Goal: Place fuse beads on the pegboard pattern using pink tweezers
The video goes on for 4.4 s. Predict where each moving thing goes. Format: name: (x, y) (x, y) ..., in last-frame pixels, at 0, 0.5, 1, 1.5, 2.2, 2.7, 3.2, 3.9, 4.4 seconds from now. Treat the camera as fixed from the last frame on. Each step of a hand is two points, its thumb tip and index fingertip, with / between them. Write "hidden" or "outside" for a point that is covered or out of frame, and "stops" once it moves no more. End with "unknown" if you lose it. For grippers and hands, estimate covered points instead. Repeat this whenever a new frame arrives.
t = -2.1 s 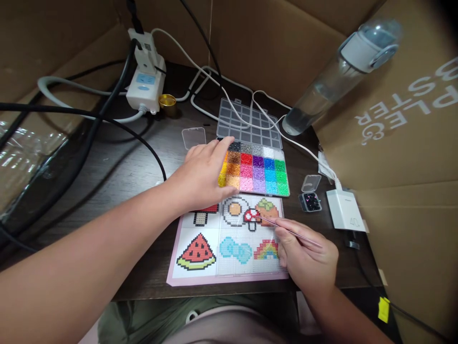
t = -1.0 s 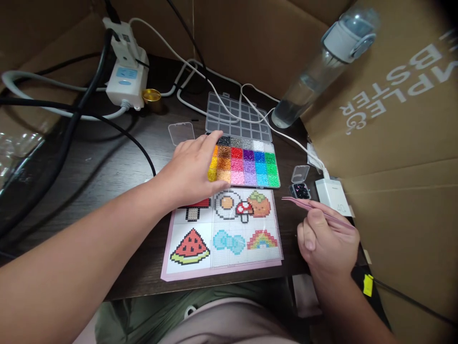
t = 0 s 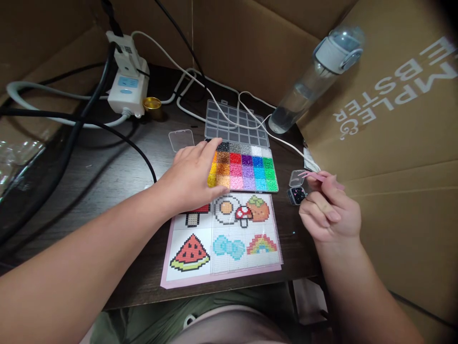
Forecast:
pink tweezers: (320, 178) (316, 182) (332, 195) (334, 248) (325, 248) (325, 248) (344, 225) (305, 184) (298, 187)
right hand: (325, 173)/(317, 176) (319, 180)/(311, 180) (324, 192)/(318, 188) (323, 242)/(318, 233) (313, 243)/(309, 237) (313, 241)/(307, 235) (331, 217)/(325, 213) (289, 178)/(284, 178) (285, 181)/(279, 183)

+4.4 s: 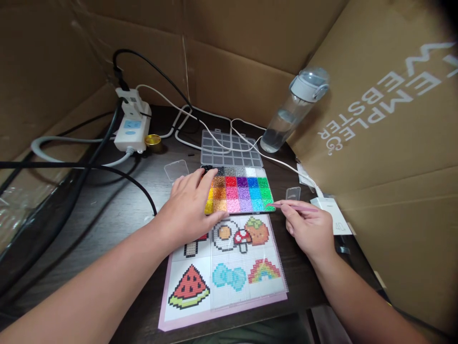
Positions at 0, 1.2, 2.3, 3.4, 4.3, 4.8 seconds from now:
pink tweezers: (295, 207) (299, 205) (257, 182) (247, 183) stops
right hand: (281, 202)/(276, 204) (286, 200)/(280, 198) (246, 180)/(242, 178) (239, 182)/(234, 182) stops

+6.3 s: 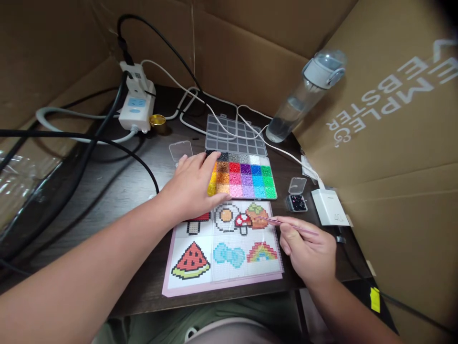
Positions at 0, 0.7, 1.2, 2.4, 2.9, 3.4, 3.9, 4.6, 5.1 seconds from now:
pink tweezers: (293, 227) (284, 228) (282, 228) (283, 227) (284, 162) (257, 170) stops
right hand: (280, 225)/(273, 219) (275, 227)/(268, 222) (275, 226)/(267, 221) (276, 225)/(269, 220) (276, 158)/(271, 158) (248, 168)/(244, 169) (247, 165)/(244, 169) stops

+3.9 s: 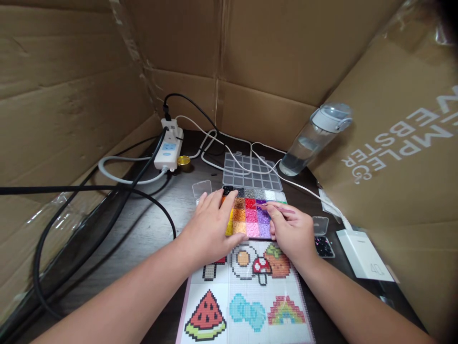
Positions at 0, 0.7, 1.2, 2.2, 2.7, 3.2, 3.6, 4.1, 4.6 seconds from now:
pink tweezers: (278, 209) (276, 209) (275, 208) (275, 209) (280, 209) (324, 244) (309, 283) stops
right hand: (267, 202)/(263, 205) (265, 204)/(262, 205) (265, 203)/(260, 204) (265, 204)/(260, 206) (271, 204)/(266, 206) (314, 239)/(304, 231) (300, 278)/(291, 269) stops

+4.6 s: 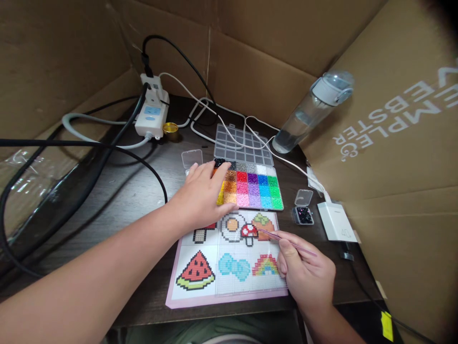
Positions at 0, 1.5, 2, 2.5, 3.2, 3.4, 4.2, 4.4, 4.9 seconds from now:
pink tweezers: (291, 243) (281, 172) (265, 179) (262, 178) (263, 178) (263, 179) (305, 242) (305, 245) (304, 245)
right hand: (279, 240)/(274, 233) (272, 167)/(267, 170) (254, 174)/(250, 178) (249, 173)/(247, 177) (250, 174)/(246, 179) (252, 173)/(249, 178) (292, 238)/(285, 231) (293, 239)/(285, 233) (295, 240)/(287, 235)

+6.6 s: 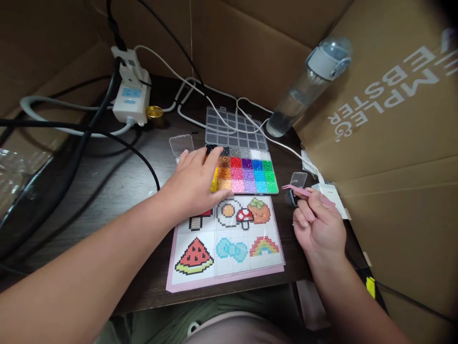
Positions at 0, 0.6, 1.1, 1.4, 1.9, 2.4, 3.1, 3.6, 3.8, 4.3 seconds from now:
pink tweezers: (309, 194) (275, 163) (267, 168) (267, 170) (282, 171) (313, 185) (296, 221) stops
right hand: (310, 189)/(305, 191) (273, 156)/(269, 157) (260, 164)/(256, 165) (260, 167)/(255, 167) (278, 165)/(272, 165) (308, 180)/(300, 176) (289, 218)/(282, 213) stops

